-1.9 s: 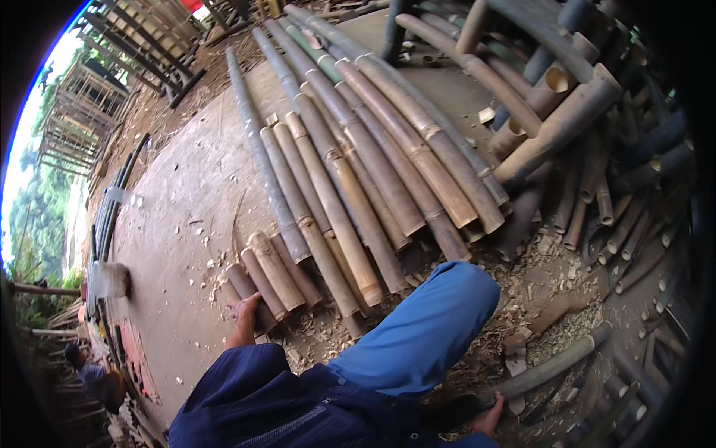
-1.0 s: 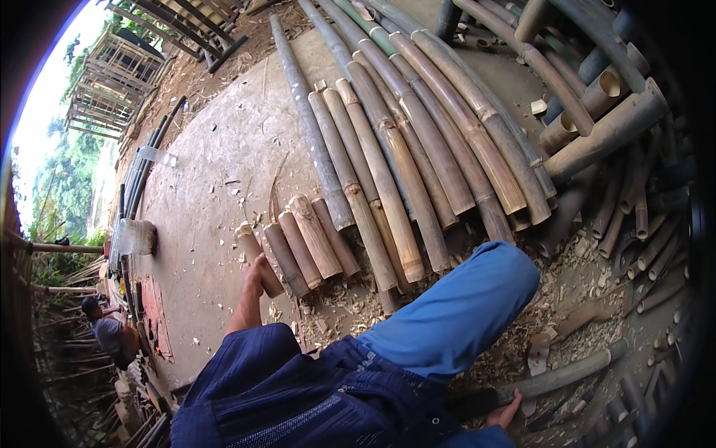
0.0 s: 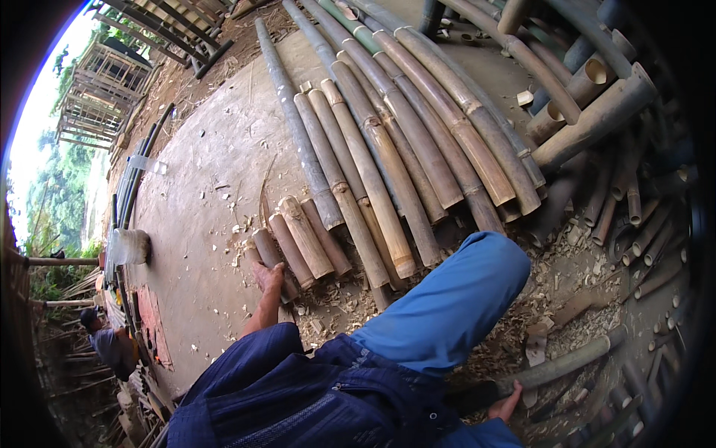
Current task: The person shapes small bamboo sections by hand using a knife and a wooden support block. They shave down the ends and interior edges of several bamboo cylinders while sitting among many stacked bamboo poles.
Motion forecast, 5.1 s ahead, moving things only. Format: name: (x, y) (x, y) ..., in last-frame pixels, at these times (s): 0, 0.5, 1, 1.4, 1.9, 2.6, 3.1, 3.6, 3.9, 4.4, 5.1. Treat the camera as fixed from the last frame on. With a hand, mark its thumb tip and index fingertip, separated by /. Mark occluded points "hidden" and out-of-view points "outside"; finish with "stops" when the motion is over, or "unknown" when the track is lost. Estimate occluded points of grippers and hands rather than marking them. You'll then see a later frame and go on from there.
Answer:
short pale bamboo section with node: (305, 236) (292, 227) (274, 186) (302, 175) (302, 175) (286, 163) (552, 203) (554, 391) (530, 417) (529, 412) (527, 405)
left hand: (281, 262)/(263, 259) (305, 236)/(280, 232) (293, 184)/(275, 184) (304, 240)/(294, 238) (308, 230)/(292, 227) (283, 165)/(283, 170) (529, 262)/(529, 231) (502, 409)/(538, 382) (369, 155)/(367, 145) (318, 240)/(304, 242) (315, 238)/(303, 243)
right hand: (520, 382)/(512, 378) (519, 383)/(511, 379) (521, 384)/(513, 380) (518, 383)/(512, 379) (517, 381)/(512, 378) (509, 379)/(505, 376) (516, 385)/(530, 389) (545, 394)/(541, 382) (534, 414)/(518, 407) (542, 417)/(521, 411) (537, 410)/(515, 407)

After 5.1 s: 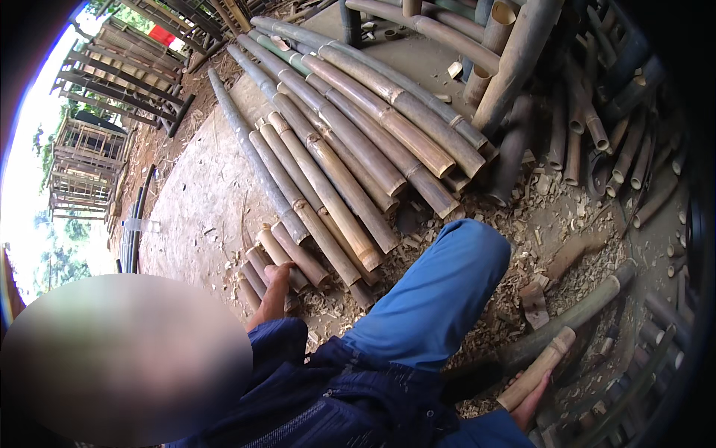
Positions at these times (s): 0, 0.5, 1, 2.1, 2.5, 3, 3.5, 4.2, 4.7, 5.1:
short tan bamboo section with pale trimmed end: (247, 293) (247, 293) (247, 293) (247, 293) (247, 293) (247, 293) (247, 293) (247, 293) (247, 290) (263, 300)
short pinkish-brown bamboo section: (261, 265) (261, 265) (261, 265) (261, 265) (261, 265) (261, 265) (261, 265) (267, 276) (285, 263) (285, 263)
short pale bamboo section with node: (537, 368) (538, 365) (545, 328) (545, 164) (531, 153) (550, 123) stops
short pale smooth bamboo section: (281, 258) (270, 261) (493, 182) hidden hidden (534, 132) stops
left hand: (292, 261)/(284, 269) (276, 249)/(275, 257) (480, 223)/(478, 194) (543, 197)/(530, 176) (528, 180)/(515, 185) (542, 185)/(541, 183) (241, 229)/(246, 227) (279, 272)/(259, 273) (265, 283)/(248, 287) (274, 305)/(263, 310)
right hand: (551, 371)/(526, 375) (544, 368)/(526, 370) (537, 353)/(530, 343) (515, 360)/(522, 344) (508, 366)/(514, 350) (512, 375)/(518, 366) (523, 355)/(514, 352) stops

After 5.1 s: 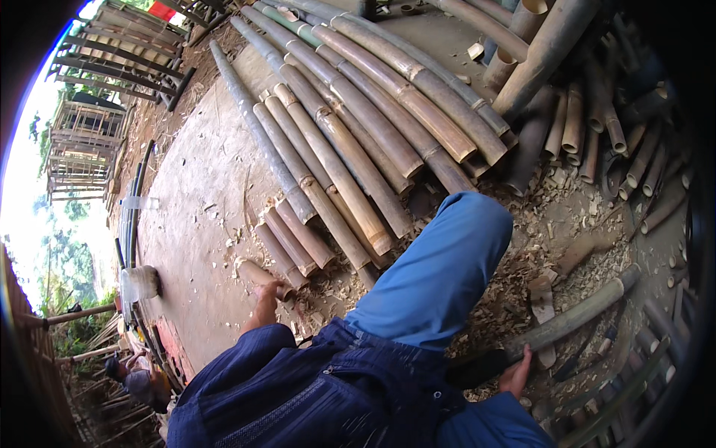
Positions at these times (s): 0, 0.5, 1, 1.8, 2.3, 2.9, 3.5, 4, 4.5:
short tan bamboo section with pale trimmed end: (264, 280) (261, 268) (270, 201) (567, 384) (561, 375) (560, 371) (549, 361) (548, 363) (550, 356)
short pinkish-brown bamboo section: (290, 241) (290, 241) (290, 241) (290, 241) (290, 241) (278, 242) (258, 244) (303, 248) (303, 248)
short brown bamboo section: (304, 233) (304, 233) (304, 233) (304, 233) (304, 233) (304, 233) (304, 233) (308, 231) (385, 164)
left hand: (274, 283)/(262, 288) (272, 266)/(270, 270) (283, 212)/(276, 207) (285, 191)/(275, 182) (281, 255)/(277, 256) (290, 241)/(277, 244) (265, 238)/(244, 242) (307, 229)/(305, 237) (323, 157)/(329, 153)
right hand: (527, 345)/(520, 341) (529, 344)/(523, 341) (527, 348)/(520, 342) (581, 387)/(569, 367) (579, 378)/(562, 362) (577, 375)/(561, 358) (566, 362)/(547, 349) (557, 368)/(534, 360) (525, 362)/(538, 348)

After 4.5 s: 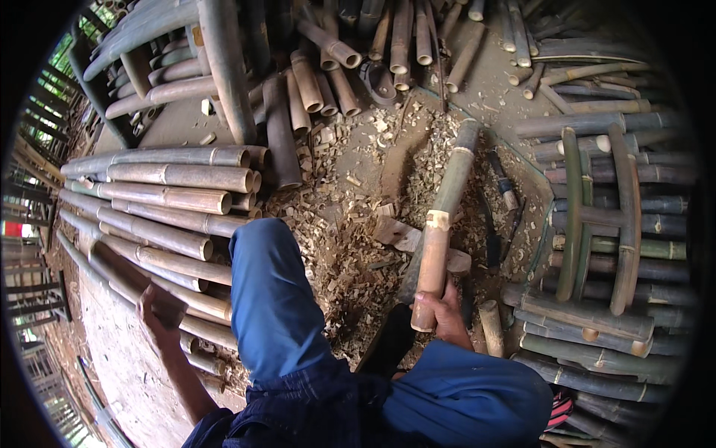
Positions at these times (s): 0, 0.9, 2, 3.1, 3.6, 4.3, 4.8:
short tan bamboo section with pale trimmed end: (431, 271) (398, 264) (348, 216) stops
short pinkish-brown bamboo section: (171, 360) (171, 360) (171, 360) (286, 243) (479, 280) (446, 281) (326, 211)
short brown bamboo section: (136, 284) (347, 230) (311, 202) stops
left hand: (147, 292)/(153, 284) (341, 219)/(342, 230) (175, 364)/(176, 367) (292, 299)/(268, 254) (349, 250)/(338, 232) (331, 208)/(304, 204) (336, 222)/(315, 201)
right hand: (423, 292)/(433, 268) (413, 274)/(405, 261) (460, 295)/(463, 286) (419, 276)/(392, 239) (501, 266)/(476, 261) (452, 284)/(436, 280) (373, 296)/(366, 278)

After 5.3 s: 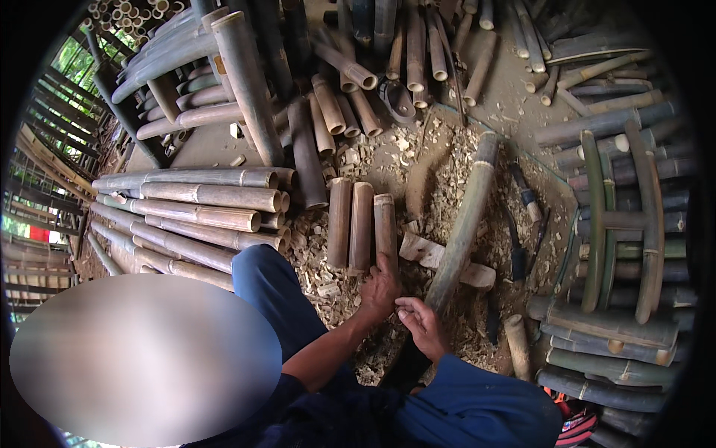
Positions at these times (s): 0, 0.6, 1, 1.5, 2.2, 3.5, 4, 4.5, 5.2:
short tan bamboo section with pale trimmed end: (385, 236) (414, 226) (410, 219) (352, 196) (168, 351) hidden hidden hidden hidden
short pinkish-brown bamboo section: (360, 228) (360, 228) (360, 228) (360, 228) (360, 228) (360, 228) (363, 223) (381, 214) (390, 233)
curved dark knife with black handle: (516, 246) (516, 246) (516, 246) (516, 246) (516, 246) (516, 246) (516, 246) (518, 237) (546, 238)
left hand: (397, 280)/(378, 260) (407, 260)/(431, 244) (425, 233)/(419, 216) (338, 177)/(351, 184) (172, 344)/(172, 349) (304, 211)/(298, 195) (372, 249)/(349, 229) (387, 227)/(383, 216) (400, 246)/(390, 229)
right hand: (401, 313)/(399, 302) (417, 311)/(413, 302) (421, 305)/(416, 301) (426, 305)/(418, 301) (439, 305)/(432, 301) (475, 317)/(473, 311) (497, 296)/(496, 293) (511, 264)/(523, 253) (526, 261)/(537, 261)

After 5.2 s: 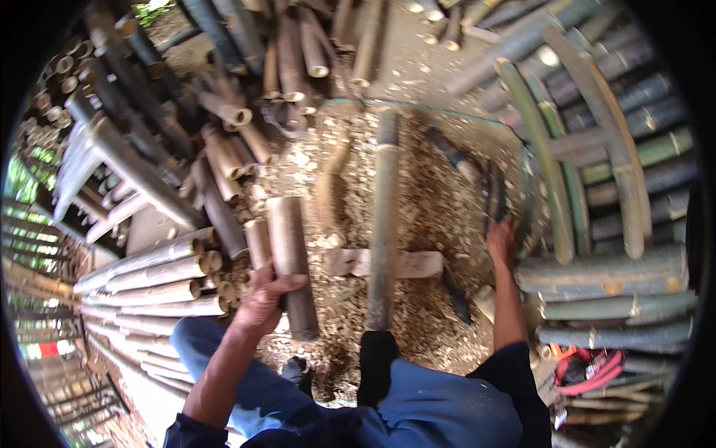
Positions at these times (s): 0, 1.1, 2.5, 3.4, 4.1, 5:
short pinkish-brown bamboo section: (293, 268) (275, 229) (302, 246) (330, 253) (388, 260) (407, 286)
curved dark knife with black handle: (496, 196) (499, 215) stops
steel-bladed knife with black handle: (456, 297) (456, 293) (413, 283) (387, 298) (426, 299) (420, 245)
left hand: (302, 279)/(299, 260) (236, 228)/(275, 202) (285, 252)/(300, 221) (263, 221)/(284, 206) (391, 226)/(377, 202) (468, 330)/(464, 285)
right hand: (489, 223)/(502, 218) (460, 300)/(474, 290) (405, 277)/(404, 261) (395, 298)/(383, 290) (445, 293)/(412, 308) (414, 286)/(420, 277)

